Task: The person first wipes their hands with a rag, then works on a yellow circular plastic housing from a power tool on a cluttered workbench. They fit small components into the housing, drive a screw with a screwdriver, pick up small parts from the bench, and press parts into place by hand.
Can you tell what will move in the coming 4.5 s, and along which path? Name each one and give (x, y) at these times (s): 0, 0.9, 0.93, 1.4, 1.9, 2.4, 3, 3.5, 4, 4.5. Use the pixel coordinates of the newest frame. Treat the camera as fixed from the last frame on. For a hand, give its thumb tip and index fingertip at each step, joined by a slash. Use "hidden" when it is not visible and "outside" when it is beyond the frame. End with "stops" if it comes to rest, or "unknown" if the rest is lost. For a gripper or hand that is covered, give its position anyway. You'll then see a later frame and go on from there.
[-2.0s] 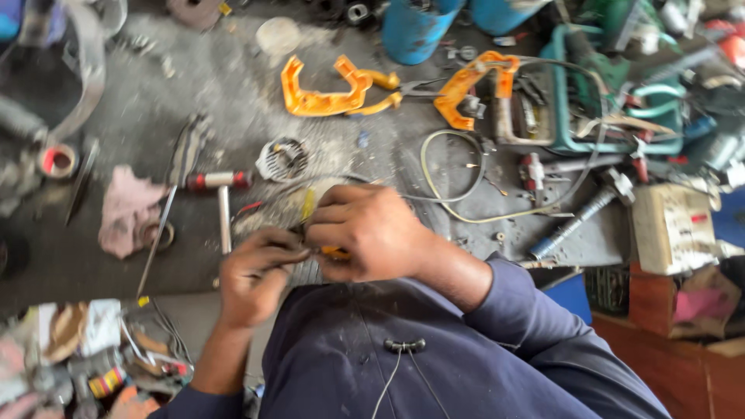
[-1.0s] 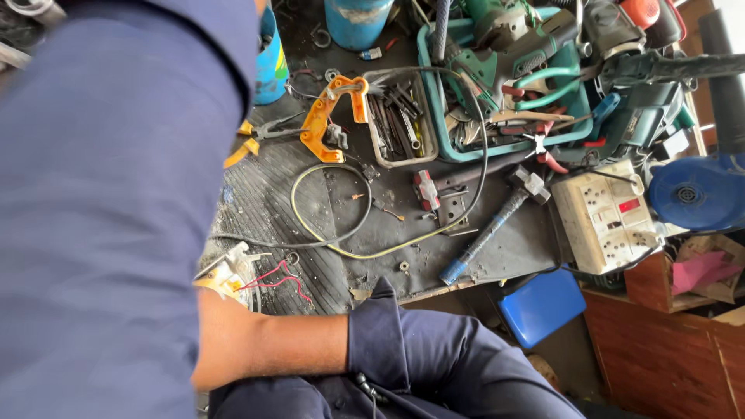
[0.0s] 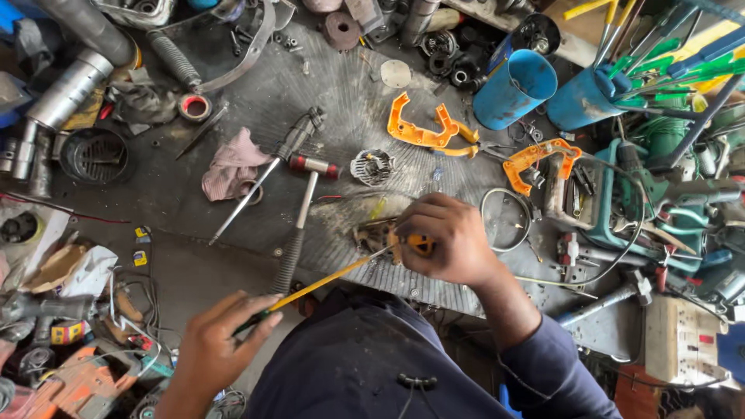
long yellow screwdriver with green handle: (312, 287) (315, 271) (316, 272) (320, 290) (318, 299) (331, 327) (336, 340) (333, 330) (326, 325) (319, 325)
yellow circular power tool housing: (407, 242) (410, 243) (411, 244) (415, 243) (421, 250) (422, 257) (431, 263) stops
left hand: (277, 318)/(275, 294) (273, 299)/(275, 276) (273, 299)/(275, 276) (279, 307)/(280, 317) (290, 326)/(278, 302) (278, 347)/(297, 358) (317, 376)/(292, 360) (297, 359)/(293, 366) (298, 366)/(282, 346) (288, 364)/(278, 362)
right hand: (403, 247)/(405, 235) (406, 248)/(407, 236) (407, 249)/(406, 236) (407, 251)/(405, 237) (411, 258)/(410, 246) (421, 267)/(414, 256) (425, 271)/(420, 260) stops

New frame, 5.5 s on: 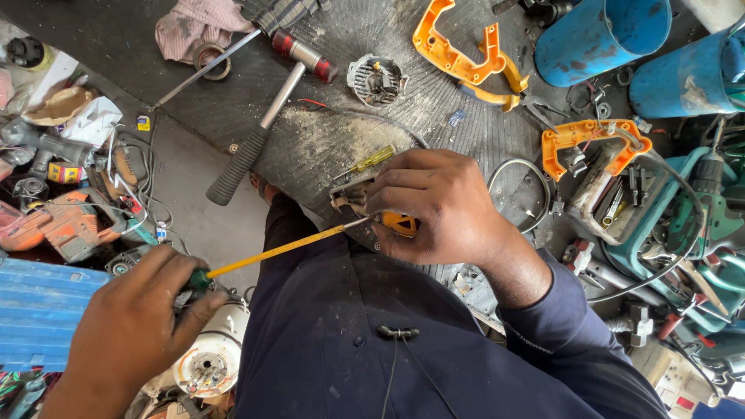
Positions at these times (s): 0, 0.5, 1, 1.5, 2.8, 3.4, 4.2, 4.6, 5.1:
long yellow screwdriver with green handle: (261, 257) (257, 264) (260, 259) (262, 267) (243, 245) (241, 251) (241, 249) (240, 249) (248, 257)
yellow circular power tool housing: (393, 220) (394, 221) (393, 221) (390, 219) (389, 220) (392, 220) (381, 210) (383, 217) (386, 222)
left hand: (221, 292)/(194, 271) (202, 292)/(194, 273) (222, 290)/(199, 270) (221, 305)/(200, 277) (192, 272)/(166, 255) (189, 283)/(170, 256) (185, 267)/(166, 261) (187, 272)/(170, 262) (209, 282)/(187, 260)

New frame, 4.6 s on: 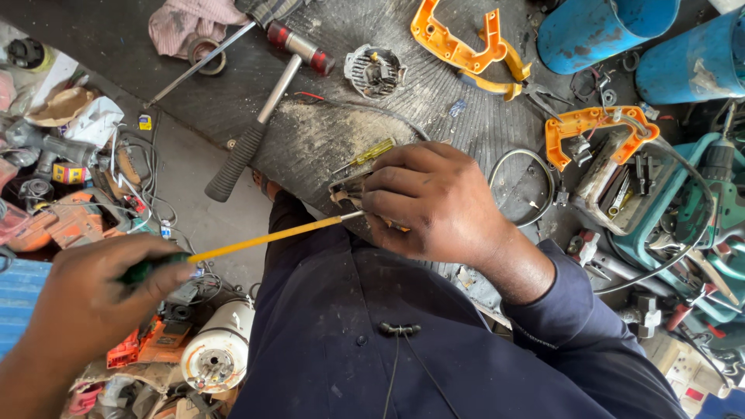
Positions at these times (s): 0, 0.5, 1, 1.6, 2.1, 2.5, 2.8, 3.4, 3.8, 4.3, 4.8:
long yellow screwdriver with green handle: (240, 246) (248, 253) (252, 248) (241, 260) (250, 250) (254, 241) (275, 253) (266, 259) (273, 260) (273, 266) (276, 267)
left hand: (187, 268)/(170, 259) (209, 279)/(186, 257) (217, 274)/(197, 258) (181, 297)/(165, 268) (176, 284)/(180, 285) (209, 283)/(187, 249) (221, 286)/(229, 285) (208, 297)/(212, 267) (210, 306)/(220, 278) (222, 311)/(237, 282) (207, 303)/(236, 283)

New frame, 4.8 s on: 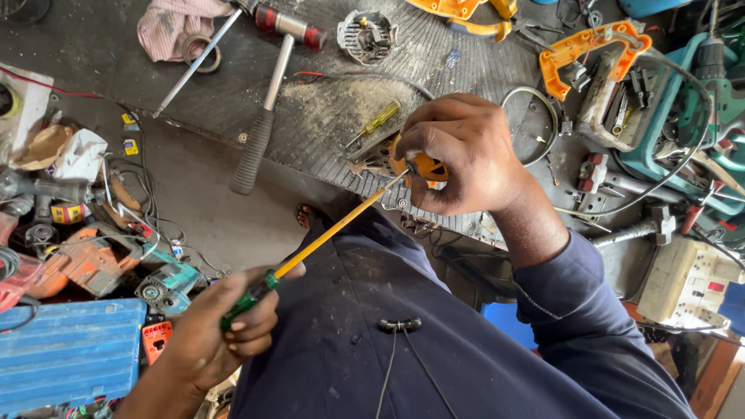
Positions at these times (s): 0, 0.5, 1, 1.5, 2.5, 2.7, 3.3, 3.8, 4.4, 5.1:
long yellow screwdriver with green handle: (314, 246) (310, 245) (308, 247) (301, 240) (310, 242) (301, 241) (237, 205) (274, 55) (285, 33) (285, 33)
yellow circular power tool housing: (419, 162) (418, 162) (419, 162) (419, 161) (427, 160) (425, 163) (416, 162) (377, 125) (418, 144) (418, 144)
left hand: (261, 289)/(280, 268) (262, 288)/(270, 259) (260, 296)/(262, 261) (246, 279)/(254, 254) (260, 287)/(270, 255) (259, 284)/(267, 245) (189, 236)/(184, 208) (257, 125)/(252, 94) (364, 47)/(374, 34) (416, 126)/(424, 104)
right hand: (415, 171)/(408, 151) (414, 170)/(406, 152) (414, 171)/(408, 153) (414, 170)/(408, 151) (425, 170)/(419, 147) (415, 170)/(415, 150) (401, 164)/(406, 141) (371, 115)/(387, 102) (463, 86)/(467, 76) (480, 145)/(486, 113)

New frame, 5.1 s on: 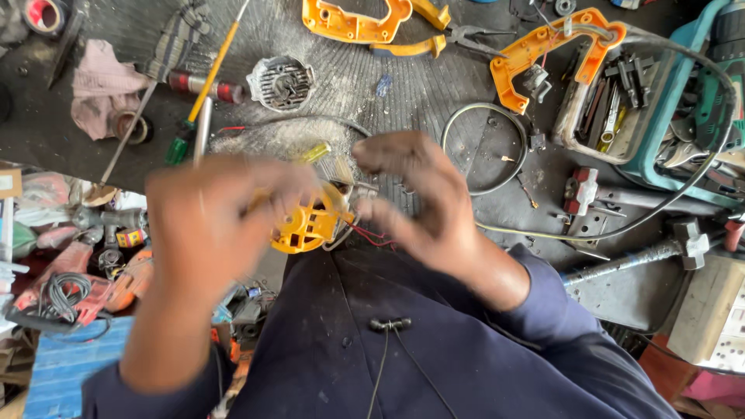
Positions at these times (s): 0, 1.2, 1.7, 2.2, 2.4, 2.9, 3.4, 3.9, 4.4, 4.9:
left hand: (298, 192)/(299, 170) (322, 320)/(313, 311) outside outside (324, 284)/(304, 266) (285, 226)/(262, 185) (286, 225)/(263, 187) unknown
right hand: (366, 207)/(368, 172) (358, 228)/(366, 217) (366, 224)/(376, 215) (367, 227)/(375, 215) (363, 232)/(371, 215) (361, 230)/(369, 215) (361, 227)/(369, 215) (354, 230)/(362, 217) (354, 236)/(357, 227) (362, 245)/(364, 231)

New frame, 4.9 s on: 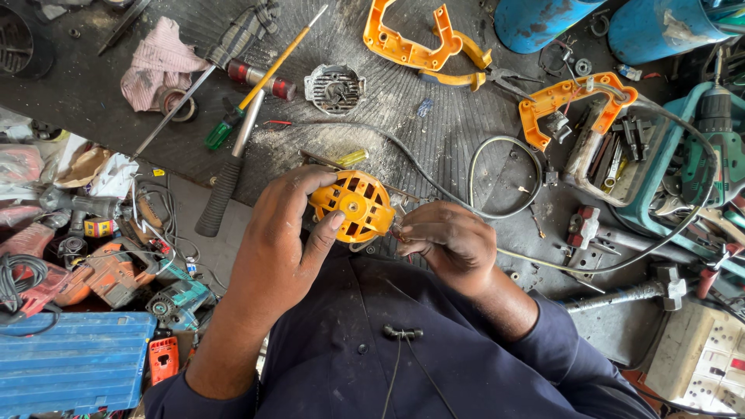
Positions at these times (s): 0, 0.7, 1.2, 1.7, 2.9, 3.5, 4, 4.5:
small carbon brush with brass end: (397, 230) (396, 235) (394, 230) (395, 220) (395, 229) (397, 230) (429, 238) (392, 280)
left hand: (342, 217)/(328, 178) (342, 216)/(328, 177) (342, 214)/(328, 175) (342, 213)/(328, 177) (343, 215)/(326, 177) (343, 213)/(327, 176) (337, 213)/(319, 174) (394, 288)/(384, 264)
right hand: (398, 246)/(407, 231) (390, 247)/(408, 230) (389, 241)/(403, 225) (398, 227)/(404, 222) (393, 240)/(402, 222) (398, 240)/(406, 226) (429, 253)/(433, 241) (391, 288)/(402, 277)

